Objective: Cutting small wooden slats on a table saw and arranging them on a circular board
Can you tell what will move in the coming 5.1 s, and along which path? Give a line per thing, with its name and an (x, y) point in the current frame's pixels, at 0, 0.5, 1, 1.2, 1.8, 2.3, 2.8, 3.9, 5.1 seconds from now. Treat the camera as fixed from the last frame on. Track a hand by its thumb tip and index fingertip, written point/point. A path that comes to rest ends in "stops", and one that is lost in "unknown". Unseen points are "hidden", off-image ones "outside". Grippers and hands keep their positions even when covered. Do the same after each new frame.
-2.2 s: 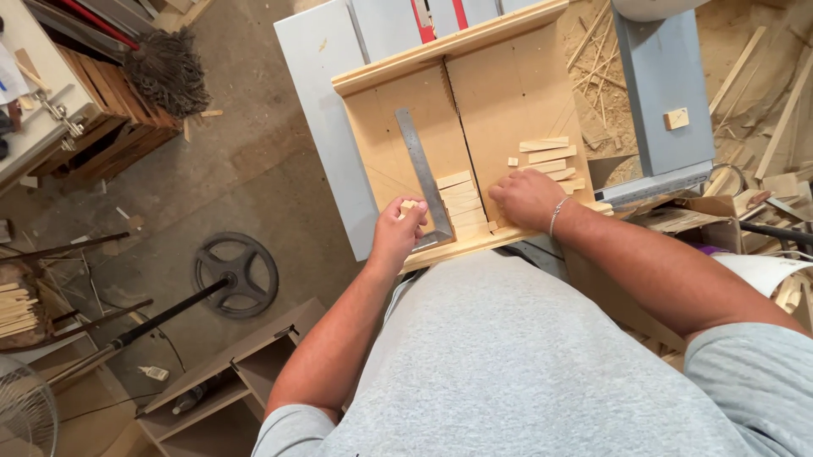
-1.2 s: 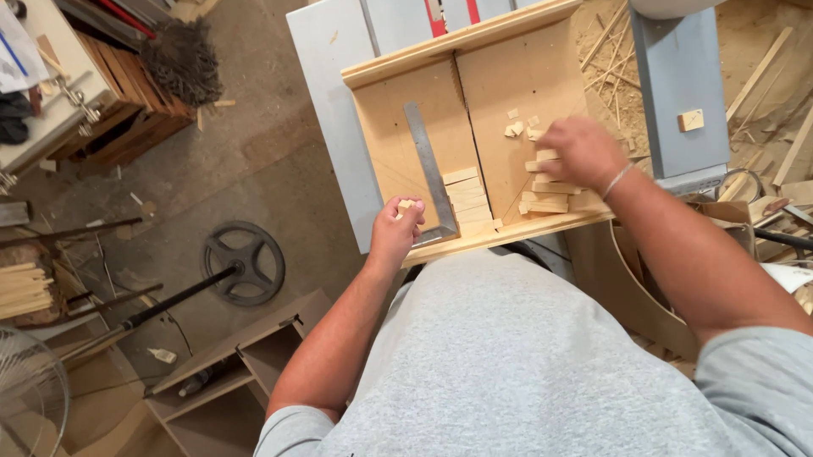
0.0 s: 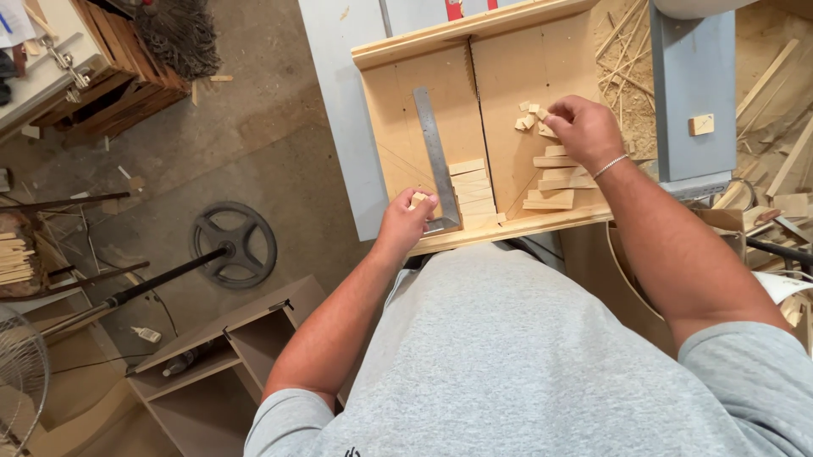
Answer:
bunch of small wooden offcuts: (530, 116) (531, 115) (531, 115) (531, 115) (530, 108) (528, 111) (531, 58) (544, 50) (544, 50)
left hand: (433, 199)/(431, 198) (431, 199)/(429, 199) (428, 197)/(427, 197) (424, 199)/(423, 199) (422, 195)/(422, 195) (426, 195)/(425, 195) (421, 193)/(425, 199) (404, 154)/(441, 166) (465, 159)/(464, 143)
right hand: (547, 122)/(549, 111) (503, 218)/(510, 212) (510, 207)/(514, 201) (534, 134)/(539, 131) (540, 113)/(552, 105) (513, 133)/(520, 83) (530, 67)/(548, 80) (457, 218)/(449, 161) (486, 225)/(492, 221)

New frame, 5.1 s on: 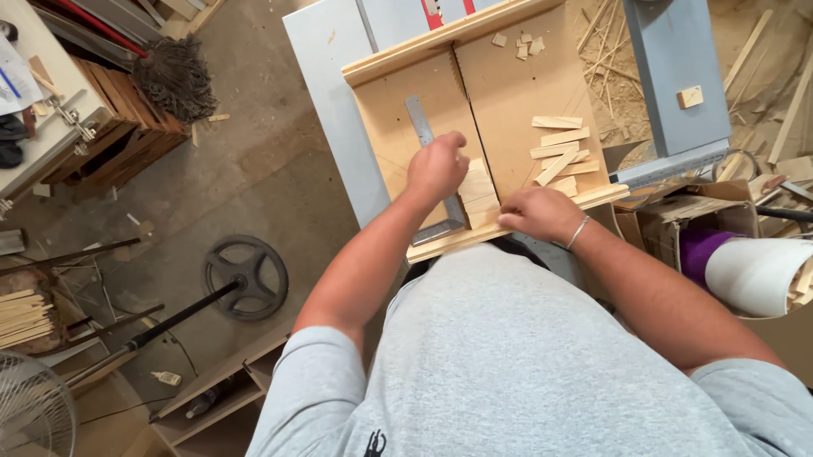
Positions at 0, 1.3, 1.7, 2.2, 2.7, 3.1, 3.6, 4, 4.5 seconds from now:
stack of cut wooden slats: (478, 189) (479, 196) (495, 211) (488, 213) (480, 216) (488, 199) (478, 188) (478, 166) (454, 163)
left hand: (467, 159)/(464, 144) (487, 194)/(476, 174) (505, 234)/(488, 200) (485, 229)/(482, 201) (493, 230)/(480, 196) (495, 194)/(471, 181) (483, 177)/(468, 174) (471, 146)/(465, 144) (448, 159)/(457, 160)
right hand: (496, 220)/(501, 216) (484, 202)/(486, 195) (493, 196)/(487, 201) (468, 211)/(464, 207) (471, 201)/(469, 211) (479, 168)/(481, 192) (479, 171)/(476, 179) (487, 138)/(478, 141) (455, 181)/(464, 147)

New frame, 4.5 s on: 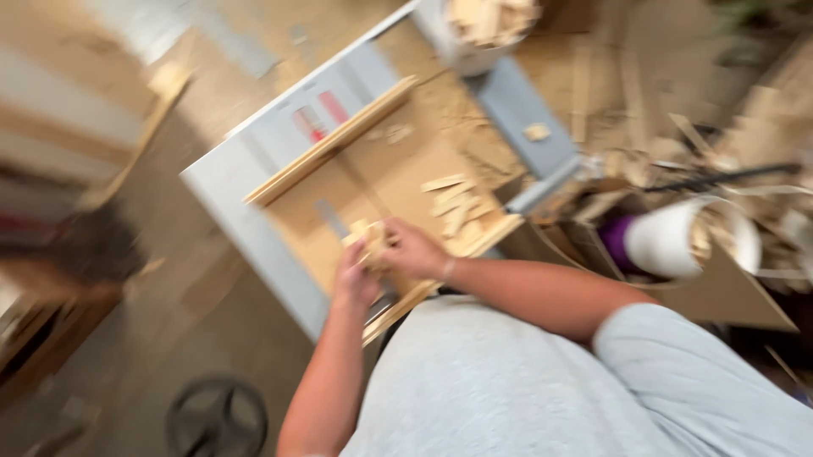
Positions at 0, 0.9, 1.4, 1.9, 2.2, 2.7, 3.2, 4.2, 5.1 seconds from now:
stack of cut wooden slats: (368, 242) (363, 222) (319, 330) (271, 389) (253, 429) (261, 427) outside outside outside
left hand: (364, 240)/(373, 238) (342, 219)/(364, 214) (361, 273)/(389, 273) (364, 313)/(371, 292) (345, 305)/(359, 293) (337, 319)/(352, 297) (389, 374)/(396, 352) outside outside
right hand: (370, 259)/(369, 227) (369, 227)/(364, 204) (357, 283)/(344, 254) (347, 360)/(308, 305) (335, 398)/(325, 380) (334, 319)/(344, 326) (361, 447)/(343, 443) outside outside

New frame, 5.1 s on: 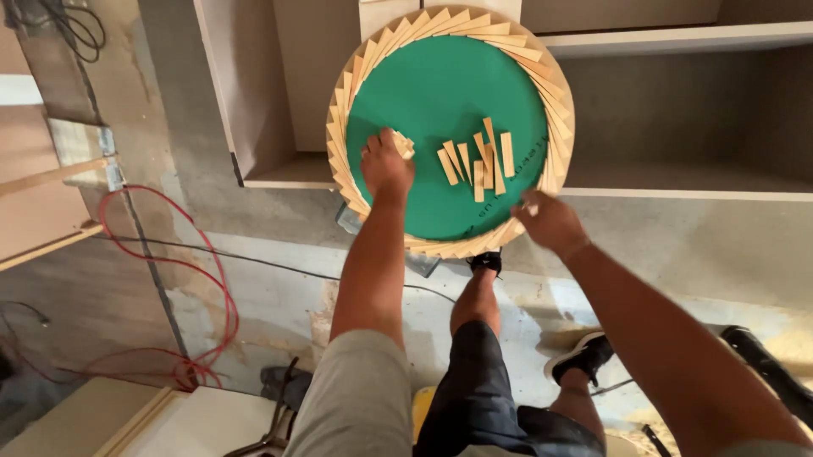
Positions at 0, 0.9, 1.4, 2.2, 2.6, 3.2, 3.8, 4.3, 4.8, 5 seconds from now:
stack of cut wooden slats: (400, 146) (384, 160) stops
bunch of loose wooden slats: (479, 159) (471, 157) (472, 150) (469, 165) (466, 149) (453, 151) (445, 140) (452, 146) (608, 378) outside
left hand: (406, 160)/(389, 136) (483, 160)/(451, 155) (479, 159)/(452, 149) (443, 200)/(428, 166) (431, 189)/(431, 164) (447, 187)/(451, 177) (420, 147)/(423, 136) (430, 173)/(415, 175) (627, 429)/(624, 409) outside
right hand: (513, 209)/(522, 199) (495, 159)/(494, 159) (485, 153)/(486, 165) (486, 168)/(489, 171) (510, 142)/(520, 134) (477, 142)/(480, 131) (464, 142)/(467, 121) (469, 147)/(479, 136) (636, 448)/(662, 418) outside

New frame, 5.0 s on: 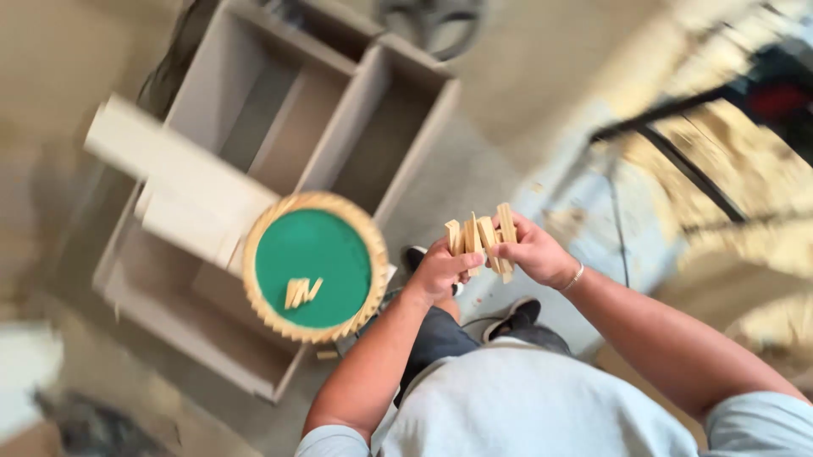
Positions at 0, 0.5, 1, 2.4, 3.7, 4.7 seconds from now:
bunch of loose wooden slats: (481, 239) (743, 371) outside outside outside hidden
left hand: (486, 255)/(478, 250) (797, 410)/(778, 384) outside outside outside outside
right hand: (487, 250)/(488, 228) (809, 418)/(808, 398) outside outside (787, 454)/(767, 440) outside

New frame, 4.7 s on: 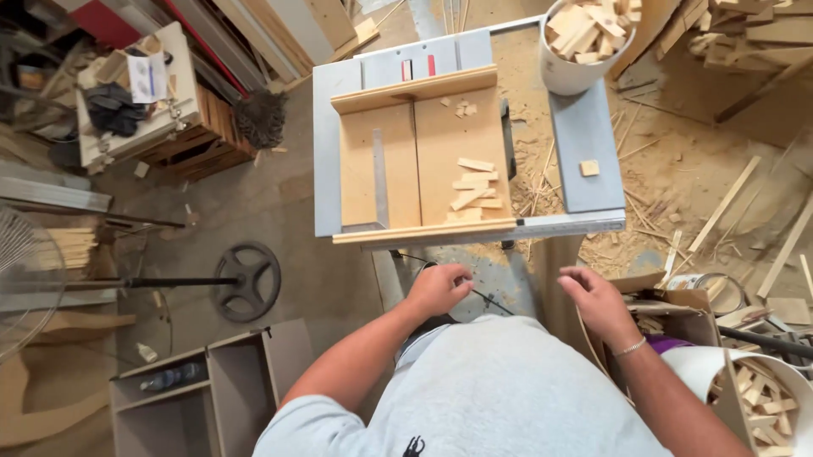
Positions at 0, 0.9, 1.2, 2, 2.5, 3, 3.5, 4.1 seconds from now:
short wooden slat: (466, 199) (422, 196) (399, 195) (397, 213) stops
short wooden slat: hidden hidden hidden (448, 211) (425, 209) (402, 206) (408, 217) (392, 205)
left hand: (471, 286)/(470, 279) (372, 196)/(375, 185) (380, 193)/(383, 177) (389, 213)/(388, 215) (368, 195)/(366, 198) (375, 205)/(371, 205) (399, 211)/(399, 214) (376, 186)/(380, 184)
right hand: (564, 278)/(560, 269) (416, 197)/(418, 191) (403, 187)/(406, 186) (457, 213)/(465, 209) (443, 210)/(448, 208) (405, 205)/(408, 201) (444, 214)/(452, 214) (417, 205)/(424, 204)

